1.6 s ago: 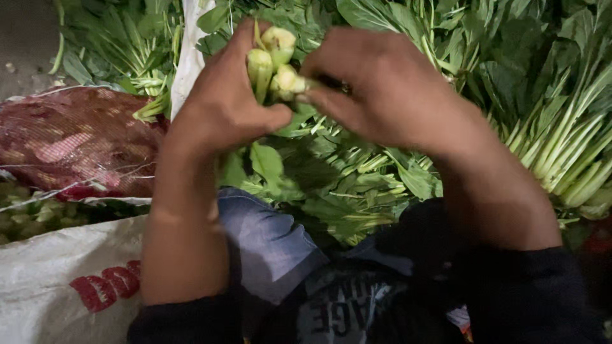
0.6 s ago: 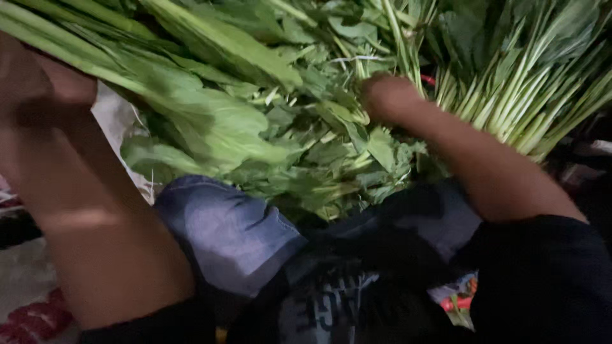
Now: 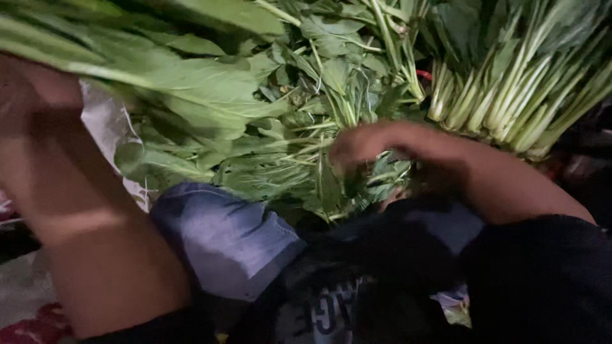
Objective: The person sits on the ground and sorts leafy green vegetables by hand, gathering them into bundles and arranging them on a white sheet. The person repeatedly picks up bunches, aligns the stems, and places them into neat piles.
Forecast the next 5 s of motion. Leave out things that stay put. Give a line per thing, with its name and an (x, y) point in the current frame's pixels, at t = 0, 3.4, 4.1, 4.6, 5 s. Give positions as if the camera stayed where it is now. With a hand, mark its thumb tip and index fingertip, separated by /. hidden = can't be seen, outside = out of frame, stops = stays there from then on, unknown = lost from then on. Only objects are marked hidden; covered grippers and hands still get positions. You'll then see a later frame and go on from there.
bundle of thick-stemmed leafy greens: (134, 62) hidden hidden (166, 75) (135, 70)
small thin-stemmed leafy sprig: hidden (323, 105) (327, 180) hidden hidden
long pale-stemmed leafy stalk: hidden hidden hidden (372, 81) (341, 147)
right hand: (339, 169)/(332, 169) (377, 124)/(375, 114) (373, 173)/(362, 163) (452, 59)/(457, 66) (394, 150)/(388, 136)

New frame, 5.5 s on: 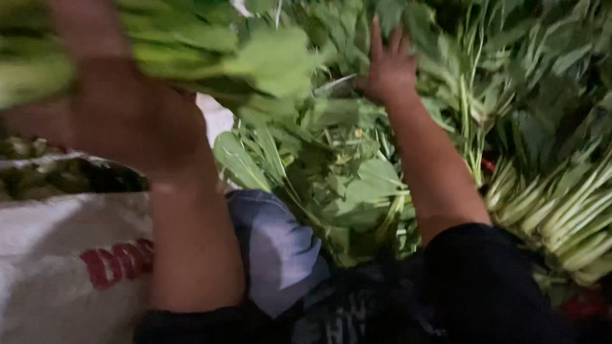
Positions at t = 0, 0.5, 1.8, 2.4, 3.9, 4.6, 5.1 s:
bundle of thick-stemmed leafy greens: (163, 48) (231, 41) (233, 28) (268, 42) (265, 38) (252, 42) (256, 51)
leafy green plant with thick base: hidden hidden hidden (419, 80) (447, 107) (397, 99) hidden
left hand: (113, 41)/outside (176, 22)/outside outside (259, 7)/outside (248, 1)/outside outside outside
right hand: (357, 79)/(374, 20) (346, 151)/(347, 132) (571, 56)/(543, 28) (423, 134)/(424, 133) (497, 149)/(513, 124) (387, 143)/(405, 119) (377, 137)/(386, 109)

